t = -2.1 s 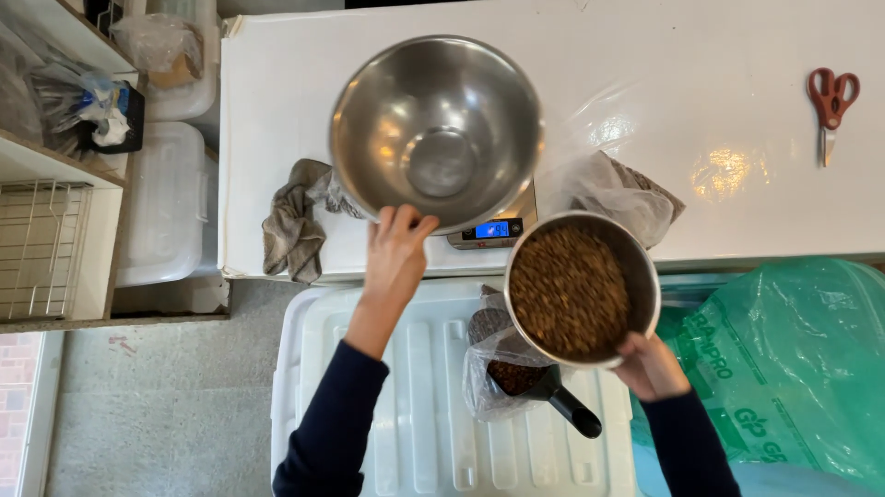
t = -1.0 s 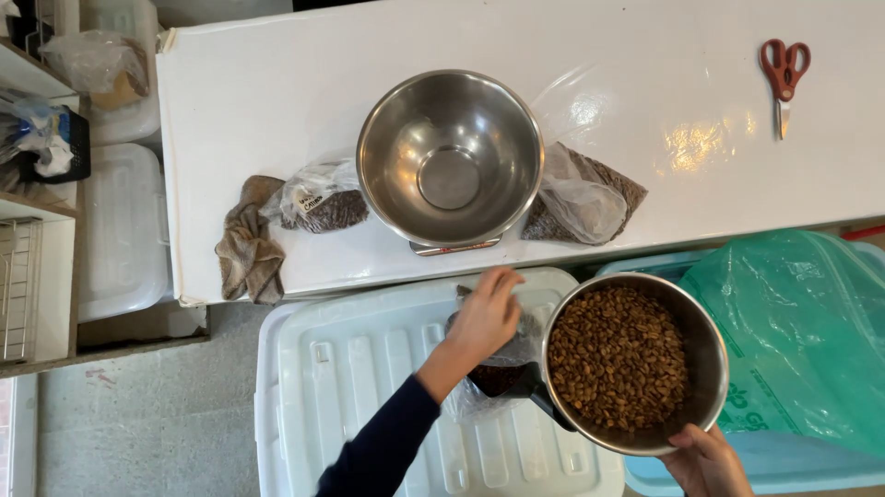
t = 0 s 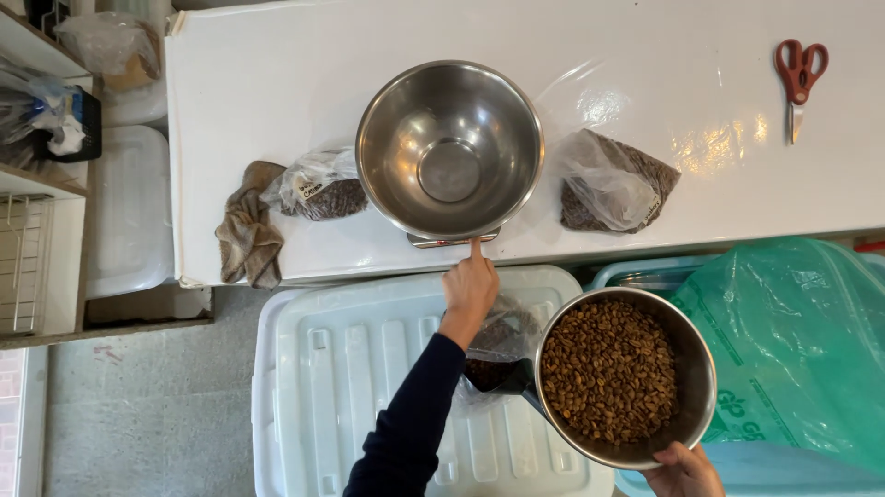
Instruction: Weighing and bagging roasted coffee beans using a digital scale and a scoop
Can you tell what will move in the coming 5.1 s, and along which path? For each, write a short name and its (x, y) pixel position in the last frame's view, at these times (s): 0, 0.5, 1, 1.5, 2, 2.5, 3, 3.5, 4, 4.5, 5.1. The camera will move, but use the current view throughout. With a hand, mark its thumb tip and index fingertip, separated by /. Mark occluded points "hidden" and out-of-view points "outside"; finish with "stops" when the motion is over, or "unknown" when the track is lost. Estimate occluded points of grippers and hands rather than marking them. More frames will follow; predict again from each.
small steel bowl: (625, 377) (606, 391) (515, 438) (492, 448) (510, 406) (538, 375) (524, 160) (470, 124) (469, 120) (451, 112) (545, 312)
left hand: (483, 260)/(474, 236) (476, 291)/(473, 251) (428, 434)/(456, 432) (391, 432)/(443, 417) (384, 414)/(417, 400) (406, 398)/(408, 382) (397, 268)/(379, 238) (402, 271)/(383, 232) (406, 273)/(384, 232) (406, 273)/(384, 233) (370, 252)/(369, 218)
right hand: (659, 457)/(658, 414) (645, 469)/(647, 425) (569, 496)/(565, 452) (555, 496)/(549, 446) (561, 465)/(557, 428) (581, 426)/(578, 399) (576, 237)/(571, 186) (520, 173)/(524, 130) (525, 157)/(535, 90) (517, 169)/(490, 108) (587, 381)/(584, 337)

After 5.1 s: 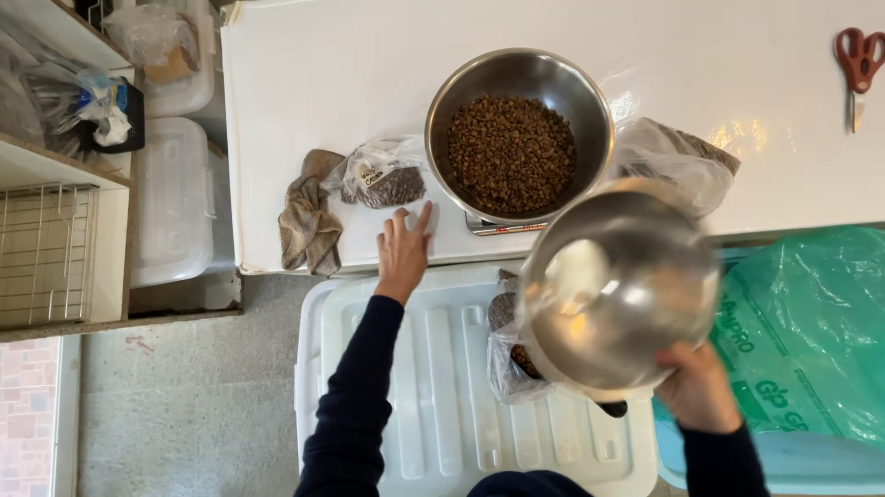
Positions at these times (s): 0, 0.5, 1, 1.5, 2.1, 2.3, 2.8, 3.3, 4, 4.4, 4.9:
small steel bowl: (618, 290) (424, 265) (379, 188) stops
black plastic scoop: (531, 364) (531, 364) (531, 364) (579, 375) (595, 394) (613, 401) (688, 334) (621, 142) (592, 127) (699, 200) (628, 404)
open clear bag of coffee beans: (510, 338) (510, 338) (510, 338) (554, 334) (571, 356) (564, 349) (559, 365) (550, 347) (548, 349) (550, 342) (564, 342)
small labelled bag of coffee beans: (383, 173) (354, 137) (353, 115) stops
left hand: (426, 235)/(427, 201) (363, 177)/(369, 157) (336, 214)/(326, 196) (535, 351)/(541, 348) (520, 323)/(542, 308) (506, 317)/(531, 299) (534, 335)/(531, 298) (516, 368)/(538, 332) (524, 362)/(547, 342) (529, 380)/(540, 339) (542, 351)/(553, 311)
right hand: (658, 358)/(652, 316) (456, 306)/(476, 268) (411, 254)/(448, 227) (575, 394)/(598, 375) (592, 416)/(596, 401) (618, 432)/(621, 413) (722, 389)/(707, 363) (656, 160)/(698, 151) (670, 115)/(658, 75) (742, 285)/(769, 265) (668, 458)/(682, 418)

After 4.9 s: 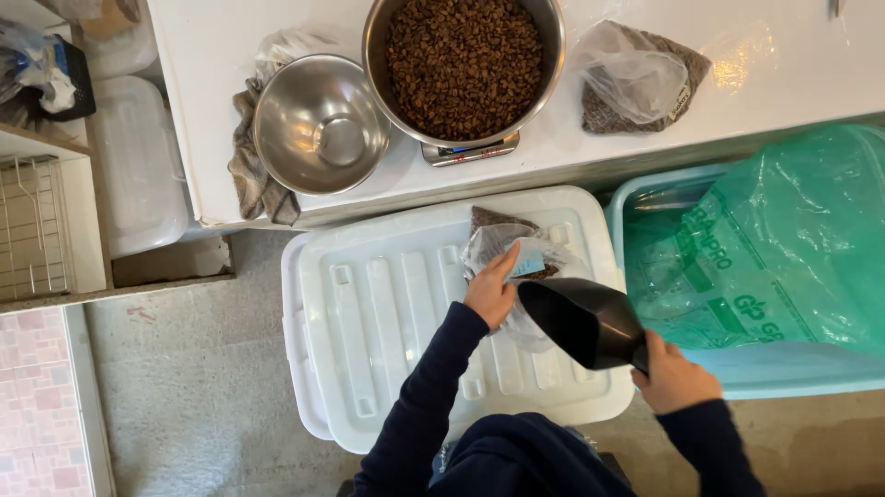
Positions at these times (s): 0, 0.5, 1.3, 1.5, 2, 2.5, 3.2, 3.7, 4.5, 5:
black plastic scoop: (586, 323) (604, 314) (609, 312) (613, 307) (589, 314) (563, 246) (560, 266) (521, 270) (567, 286) (623, 192)
light blue paper label: (527, 261) (527, 261) (518, 281) (516, 287) (510, 301) (439, 280) hidden hidden hidden (468, 259)
left hand: (508, 282)/(517, 241) (561, 256)/(559, 245) (535, 258)/(539, 255) (516, 276)/(511, 270) (502, 295)/(506, 285) (440, 283)/(432, 268) (508, 284)/(517, 276) (539, 317)/(540, 293) (470, 283)/(461, 241) (474, 274)/(465, 240)
right hand: (634, 373)/(649, 335) (620, 371)/(657, 343) (627, 371)/(666, 345) (628, 369)/(668, 344) (617, 366)/(646, 330) (590, 281)/(597, 248) (596, 294)/(601, 271) (564, 310)/(573, 298) (629, 315)/(620, 305) (730, 235)/(708, 232)

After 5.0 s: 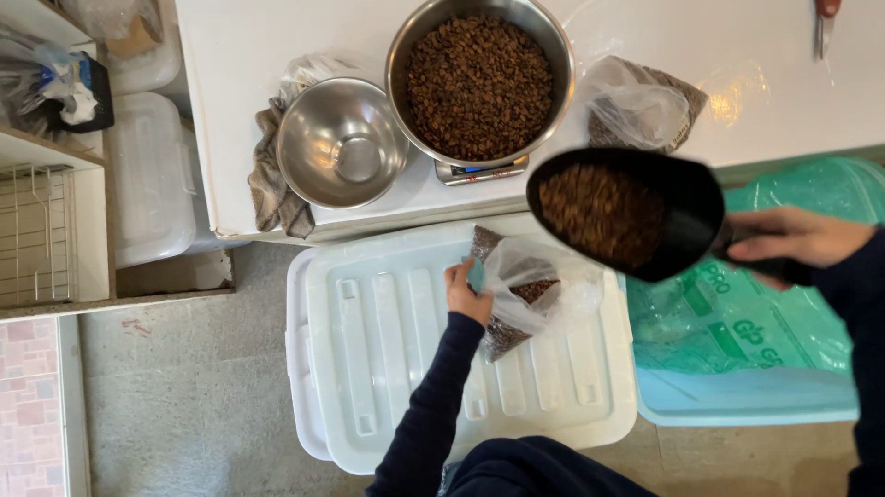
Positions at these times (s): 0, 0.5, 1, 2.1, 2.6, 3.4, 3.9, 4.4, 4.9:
black plastic scoop: (629, 214) (553, 45) (628, 53) (555, 277) (562, 285) (552, 276) (550, 289) (524, 293) (513, 307)
open clear bag of coffee beans: (526, 290) (527, 283) (529, 285) (528, 278) (522, 275) (521, 281) (521, 285) (506, 297) (506, 297)
light blue paper label: (476, 276) (485, 286) (478, 280) (471, 273) (543, 281) hidden hidden hidden hidden
left hand: (481, 291)/(472, 259) (497, 300)/(483, 270) (490, 291)/(474, 267) (498, 295)/(469, 255) (528, 295)/(522, 269) (490, 295)/(487, 274) (505, 313)/(501, 289) (470, 388)/(476, 386) (435, 384)/(438, 381)
right hand: (731, 256)/(710, 253) (598, 83)/(637, 50) (673, 141)/(725, 72) (581, 313)/(591, 275) (582, 320)/(593, 278) (568, 313)/(591, 279) (561, 329)/(581, 296) (541, 345)/(537, 306) (502, 373)/(511, 346)

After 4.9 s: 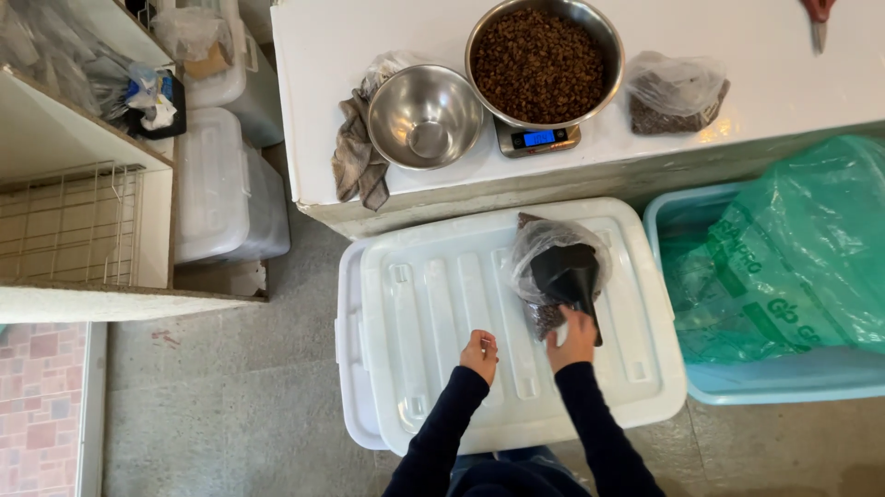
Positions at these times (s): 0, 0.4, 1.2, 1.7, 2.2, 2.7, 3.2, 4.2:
large steel mixing bowl: (543, 58) (543, 58) (543, 58) (543, 58) (543, 58) (569, 102) (549, 77) (323, 21)
left hand: (490, 342)/(494, 339) (547, 401)/(542, 407) (288, 395)/(291, 397) (202, 348)/(204, 344) (232, 218)/(233, 223) (379, 79)/(381, 79) (481, 61)/(480, 54) (265, 25)/(255, 14)
right hand: (555, 329)/(565, 300) (550, 336)/(547, 327) (277, 351)/(272, 349) (191, 314)/(190, 309) (279, 161)/(293, 142) (552, 152)/(568, 179) (531, 140)/(558, 142) (316, 61)/(339, 59)

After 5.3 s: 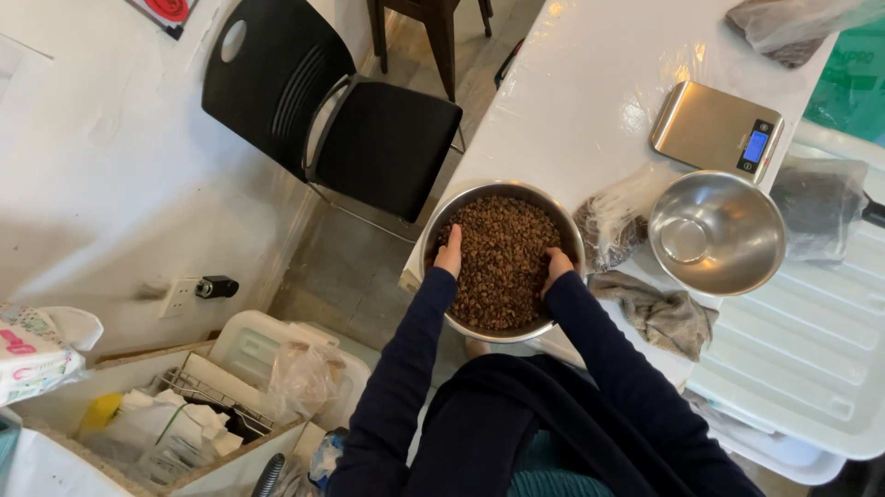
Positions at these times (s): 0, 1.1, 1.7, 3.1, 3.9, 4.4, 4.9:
left hand: (458, 222)/(444, 245) (469, 204)/(461, 224) (464, 204)/(457, 225) (481, 196)/(474, 218) (456, 195)/(453, 219) (477, 197)/(469, 218) (443, 225)/(446, 247)
right hand: (557, 240)/(555, 266) (536, 229)/(540, 235) (541, 240)/(531, 258) (508, 221)/(517, 234) (522, 214)/(528, 219) (481, 224)/(488, 224) (551, 220)/(541, 214)

